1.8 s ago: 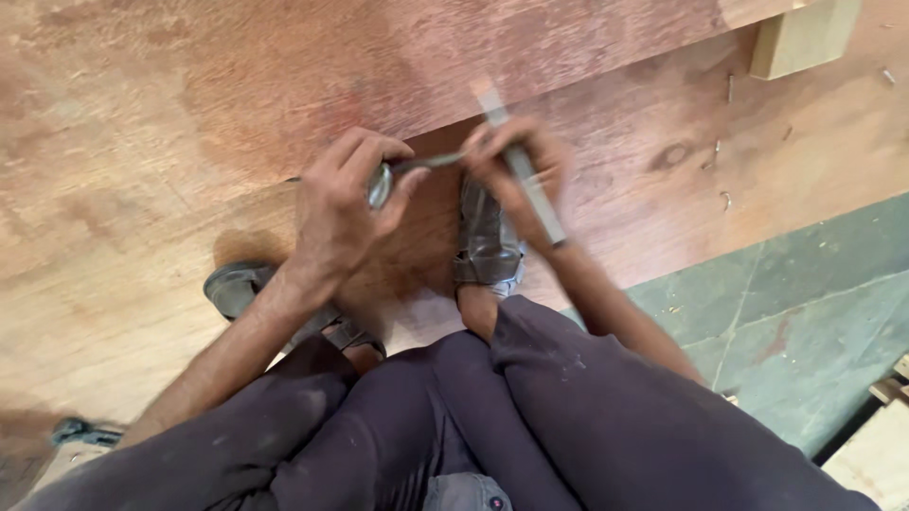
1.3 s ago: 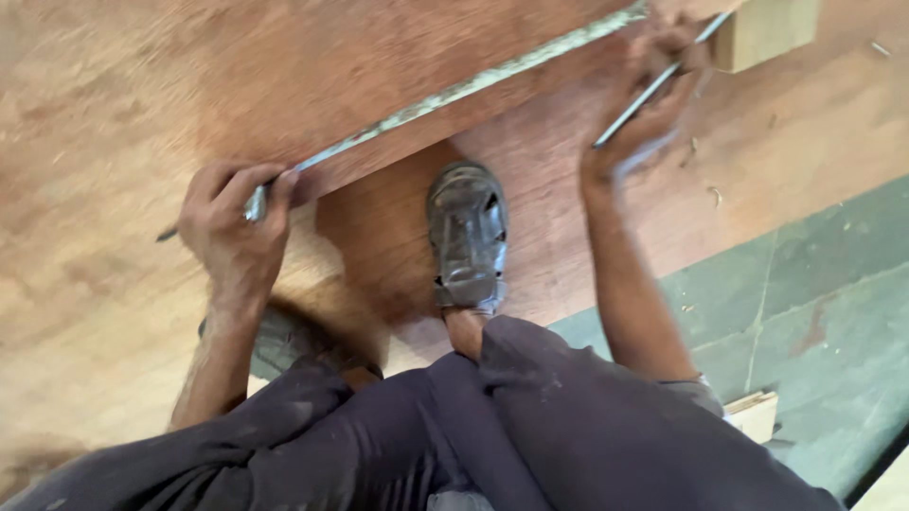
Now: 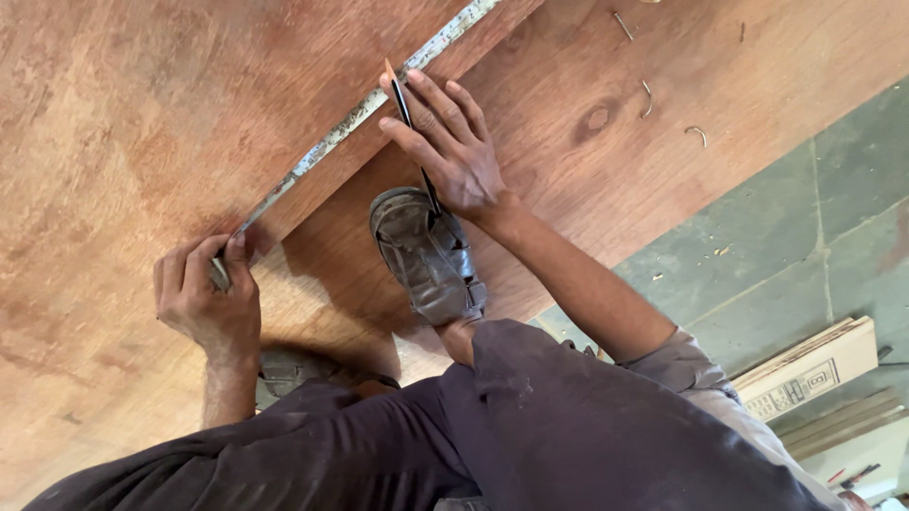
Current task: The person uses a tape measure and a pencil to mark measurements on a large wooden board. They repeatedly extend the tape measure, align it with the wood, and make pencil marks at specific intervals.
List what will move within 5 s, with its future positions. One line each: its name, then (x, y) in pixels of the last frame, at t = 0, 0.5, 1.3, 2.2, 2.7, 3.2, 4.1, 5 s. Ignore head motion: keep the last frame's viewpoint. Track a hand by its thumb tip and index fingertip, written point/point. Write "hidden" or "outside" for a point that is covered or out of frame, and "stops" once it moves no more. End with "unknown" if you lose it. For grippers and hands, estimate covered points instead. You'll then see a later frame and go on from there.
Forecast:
small metal tape measure: (220, 271) (208, 275) (229, 245) (230, 276) (223, 259) (231, 296) (236, 273) (234, 266)
black and silver striped pencil: (413, 136) (411, 138) (446, 124) (415, 110) (400, 118) (390, 125) (463, 172) (455, 167)
left hand: (235, 240)/(229, 247) (224, 241)/(218, 246) (230, 223)/(220, 226) (236, 237)/(228, 238) (222, 226)/(215, 227) (234, 254)/(227, 258) (247, 241)/(238, 245) (238, 240)/(232, 243)
right hand: (415, 138)/(390, 118) (414, 134)/(387, 118) (425, 116)/(417, 98) (431, 141)/(400, 118) (414, 149)/(392, 120) (409, 151)/(376, 129) (443, 155)/(426, 113) (431, 144)/(418, 130)

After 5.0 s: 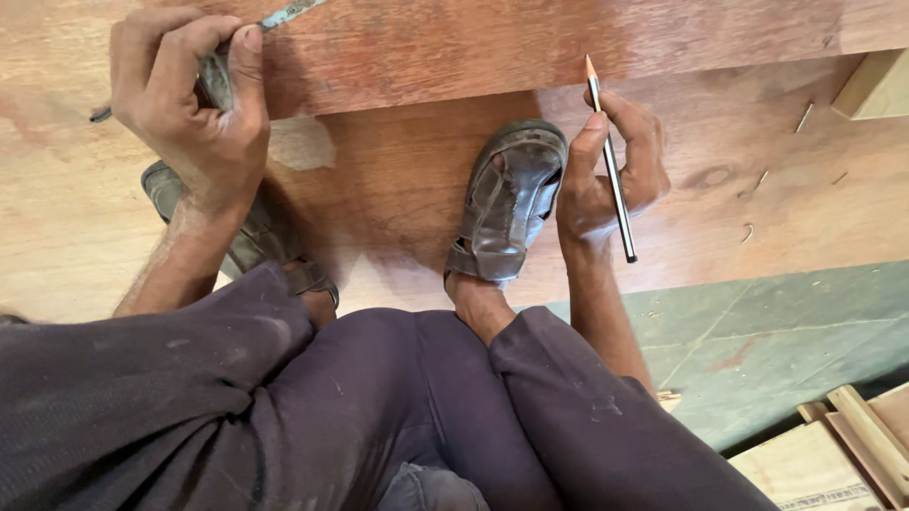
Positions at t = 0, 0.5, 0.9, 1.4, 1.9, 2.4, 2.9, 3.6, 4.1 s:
small metal tape measure: (217, 78) (197, 61) (172, 75) (151, 213) (194, 175) (159, 171) (156, 156) (95, 133) (34, 162)
black and silver striped pencil: (611, 159) (608, 174) (637, 149) (361, 151) (373, 121) (213, 148) (231, 152) (276, 108) (230, 184)
left hand: (249, 41)/(236, 39) (229, 25)/(214, 17) (205, 39)/(189, 31) (179, 174)/(164, 168) (216, 159)/(203, 152) (170, 160)/(153, 149) (141, 150)/(124, 138) (91, 129)/(75, 121) (50, 149)/(36, 143)
right hand: (600, 116)/(602, 92) (595, 117)/(597, 97) (640, 99)/(647, 62) (326, 150)/(323, 116) (333, 78)/(326, 46) (189, 122)/(151, 98) (205, 121)/(188, 105) (235, 42)/(223, 29) (163, 98)/(163, 68)

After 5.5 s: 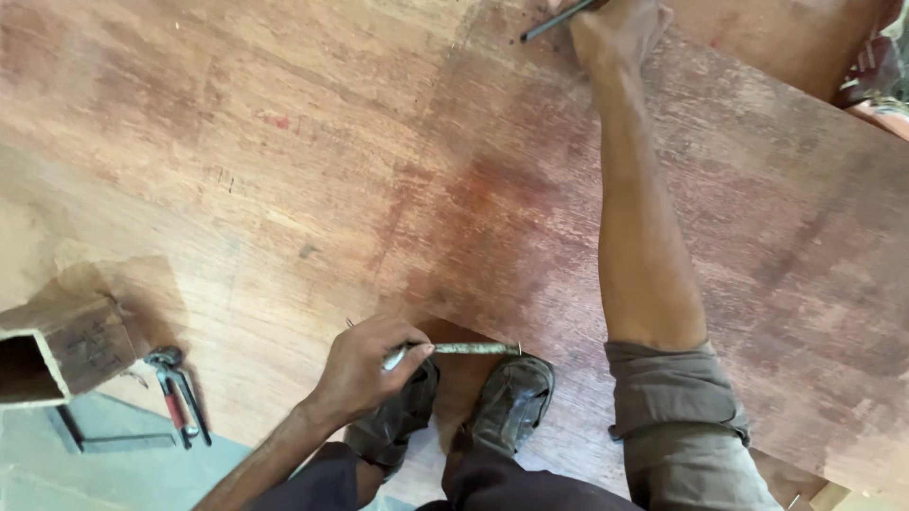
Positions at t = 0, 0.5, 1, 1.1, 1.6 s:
small metal tape measure: (396, 356) (404, 338) (327, 224) (266, 174) (242, 172)
black and silver striped pencil: (561, 17) (547, 15) (530, 11) (451, 54) (422, 77)
left hand: (428, 350)/(421, 345) (448, 338)/(441, 333) (349, 210)/(347, 202) (286, 152)/(279, 152) (259, 132)/(250, 129)

